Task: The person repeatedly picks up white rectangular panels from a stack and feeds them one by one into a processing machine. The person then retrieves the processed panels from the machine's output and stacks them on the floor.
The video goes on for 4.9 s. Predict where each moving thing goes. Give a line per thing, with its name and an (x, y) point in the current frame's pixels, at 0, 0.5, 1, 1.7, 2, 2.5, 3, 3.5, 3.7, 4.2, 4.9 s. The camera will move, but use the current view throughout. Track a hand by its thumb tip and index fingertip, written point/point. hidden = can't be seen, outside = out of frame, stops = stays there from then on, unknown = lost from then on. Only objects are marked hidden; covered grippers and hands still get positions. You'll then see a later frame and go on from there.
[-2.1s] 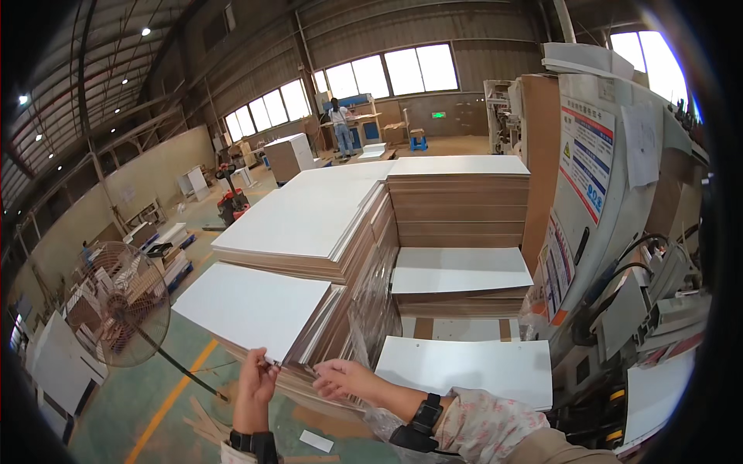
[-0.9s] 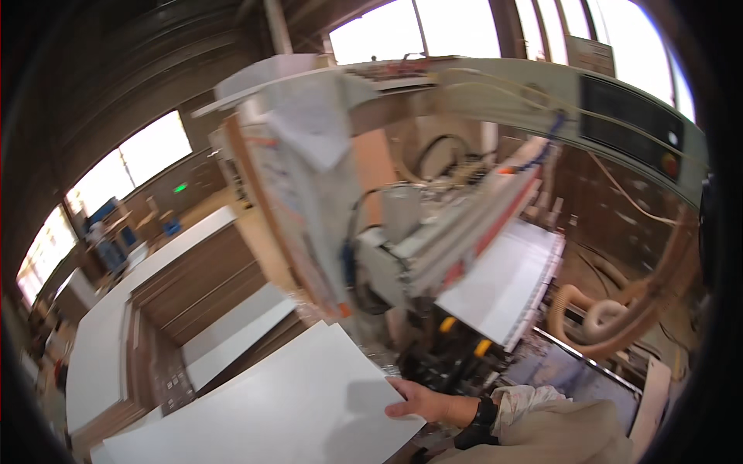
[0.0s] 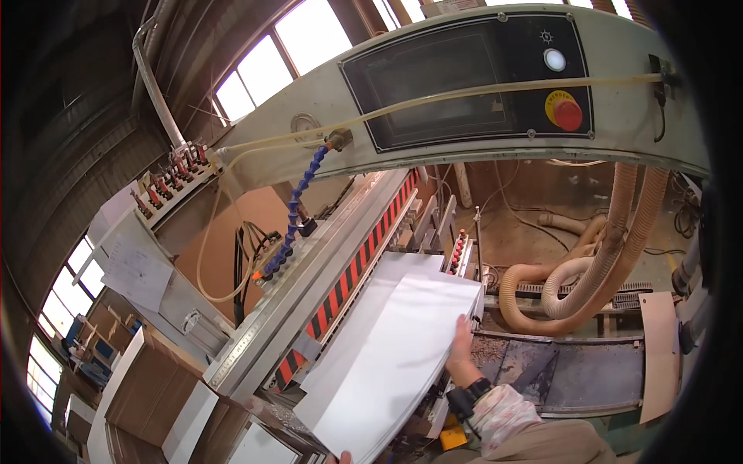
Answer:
white panel bundle: (389, 365) (373, 330) (370, 330) (365, 335) (373, 332) (362, 342) (342, 357) (374, 346) (370, 346) (361, 346) (383, 324)
left hand: (346, 455)/(341, 452) (339, 413)/(344, 417) (322, 400)/(324, 398) (377, 427)/(333, 410) (382, 426)/(338, 407) (382, 422)/(337, 401) (369, 416)/(339, 397) outside outside outside (366, 418)/(363, 401)
right hand: (461, 316)/(456, 311) (407, 311)/(432, 302) (417, 322)/(427, 315) (443, 294)/(440, 290) (446, 276)/(446, 272) (442, 279)/(440, 275) (423, 325)/(415, 318) (433, 323)/(433, 320) (426, 326)/(437, 315) (410, 334)/(428, 322) (389, 347)/(413, 331)

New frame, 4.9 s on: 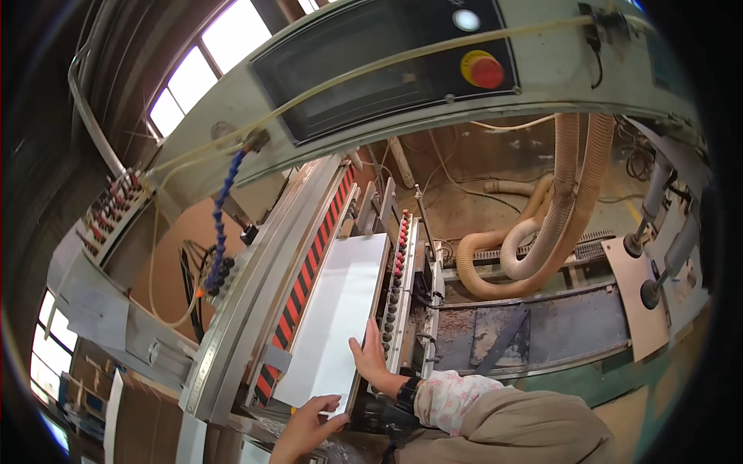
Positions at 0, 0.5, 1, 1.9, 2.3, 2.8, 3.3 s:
white panel bundle: (337, 319) (339, 303) (334, 307) (308, 299) (328, 295) (325, 289) (307, 282)
left hand: (344, 417)/(337, 400) (366, 351)/(349, 345) (355, 347)/(344, 345) (315, 329)/(314, 314) (334, 333)/(348, 320) (340, 342)/(340, 324) (307, 333)/(317, 317)
right hand: (351, 341)/(372, 320) (420, 345)/(414, 345) (399, 364)/(393, 366) (358, 328)/(362, 319) (353, 323)/(363, 314) (365, 320)/(363, 314) (364, 316)/(361, 307)

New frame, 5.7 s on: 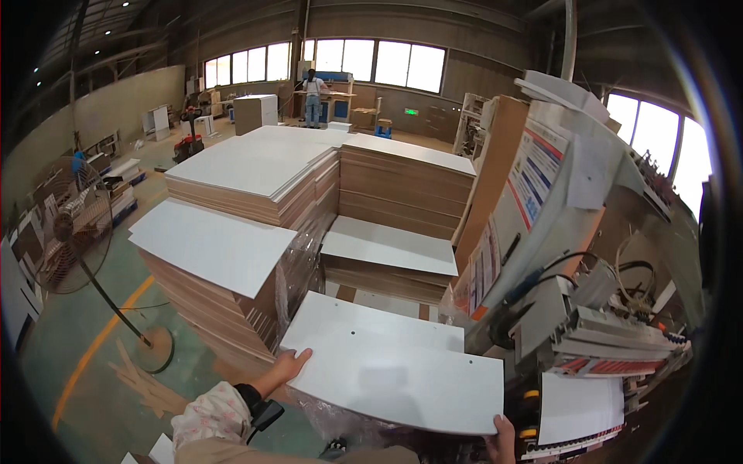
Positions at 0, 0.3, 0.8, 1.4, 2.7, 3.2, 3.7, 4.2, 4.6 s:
white panel bundle: (395, 377) (382, 350) (376, 341) (410, 333) stops
white panel bundle: (211, 244) (211, 244) (211, 244) (200, 246) (199, 246) (186, 256) (298, 298) (511, 430) (566, 430)
left hand: (311, 353)/(301, 357) (309, 328)/(291, 330) (301, 328)/(284, 326) (182, 263)/(169, 261) (138, 238)/(137, 240) (108, 260)/(116, 262) (162, 286)/(174, 288) (391, 426)/(384, 417) outside/(470, 457)
right hand: (499, 421)/(495, 414) (471, 381)/(467, 379) (458, 375)/(461, 370) (315, 277)/(320, 276) (257, 277)/(268, 260) (276, 277)/(268, 285) (347, 362)/(348, 346) outside/(540, 459) (596, 461)/(596, 446)

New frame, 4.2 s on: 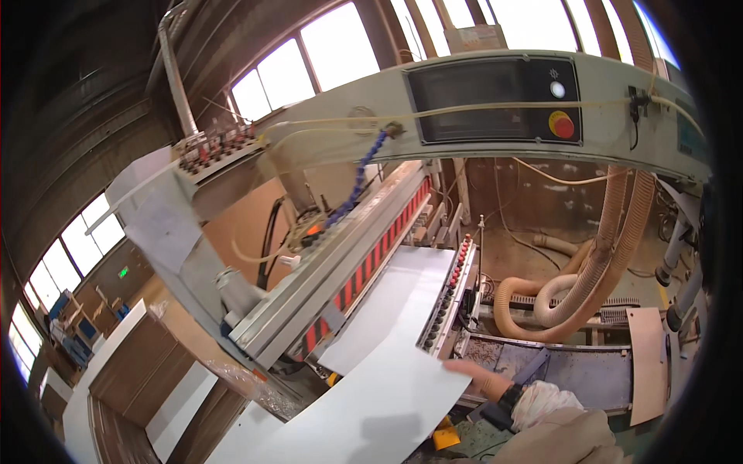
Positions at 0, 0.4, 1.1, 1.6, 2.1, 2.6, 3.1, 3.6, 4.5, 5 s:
white panel bundle: (348, 423) (416, 339) (397, 310) (397, 312) (399, 315) (397, 318) (407, 316) (398, 311) (409, 299) (415, 285)
left hand: outside (388, 455)/(383, 446) (352, 386)/(358, 390) (361, 375)/(354, 369) (361, 378)/(353, 370) (373, 384)/(361, 372) (351, 419)/(359, 418) (357, 425)/(365, 423) (407, 338)/(402, 332) (421, 323)/(411, 317)
right hand: (446, 364)/(436, 371) (489, 291)/(471, 287) (430, 292)/(449, 288) (437, 315)/(447, 303) (447, 300)/(437, 294) (444, 315)/(449, 308) (443, 319)/(451, 310) (427, 321)/(440, 311) (431, 333)/(434, 328) (473, 357)/(466, 358)

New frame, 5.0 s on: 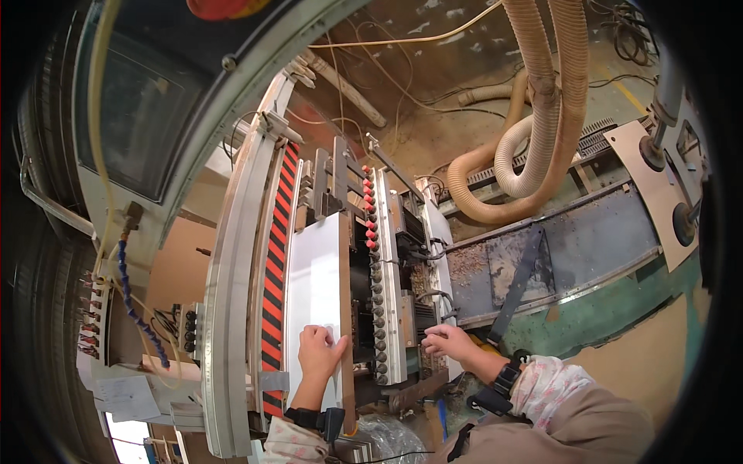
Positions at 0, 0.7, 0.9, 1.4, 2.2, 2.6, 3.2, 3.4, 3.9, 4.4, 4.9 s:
white panel bundle: hidden hidden hidden hidden (314, 325) (353, 320) (483, 288) (459, 298) (325, 428) outside outside
white panel bundle: hidden hidden hidden hidden hidden (301, 309) (320, 317) (318, 344) stops
white panel bundle: (316, 302) (304, 306) (312, 306) (313, 307) (280, 313) hidden hidden hidden hidden hidden hidden
left hand: (345, 340)/(329, 342) (318, 342)/(306, 341) (335, 342)/(320, 342) (341, 342)/(326, 335) (287, 340)/(278, 320) (319, 342)/(304, 311) (360, 344)/(334, 317) (390, 393)/(385, 382) outside outside outside
right hand: (428, 336)/(425, 333) (353, 353)/(365, 327) (346, 353)/(361, 327) (344, 353)/(368, 320) (333, 331)/(338, 329) (360, 333)/(361, 325) (536, 297)/(536, 270) (533, 284)/(528, 254) (404, 435)/(401, 415) (334, 452)/(337, 443) outside/(339, 457)

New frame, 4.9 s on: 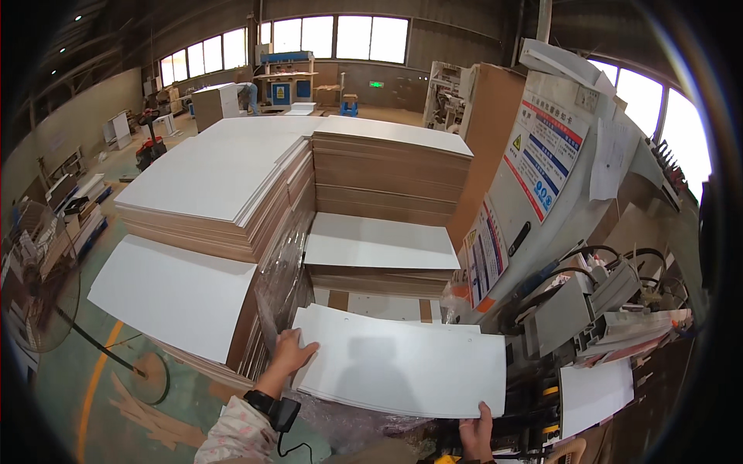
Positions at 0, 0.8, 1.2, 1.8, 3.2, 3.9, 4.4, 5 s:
white panel bundle: (401, 365) (394, 354) (385, 359) (375, 351) (375, 351) (375, 351) hidden hidden
white panel bundle: (172, 296) (172, 296) (172, 296) (161, 292) (149, 296) (122, 305) (437, 416) (559, 424)
left hand: (315, 348)/(296, 334) (291, 361)/(276, 362) (280, 380)/(274, 381) (146, 299)/(136, 304) (100, 294)/(102, 297) (48, 308)/(55, 298) unknown
right hand: (484, 405)/(480, 396) (470, 401)/(480, 367) (482, 382)/(496, 356) (265, 347)/(272, 330) (247, 357)/(253, 334) (266, 338)/(265, 331) (485, 458)/(483, 434) (613, 440)/(601, 433)

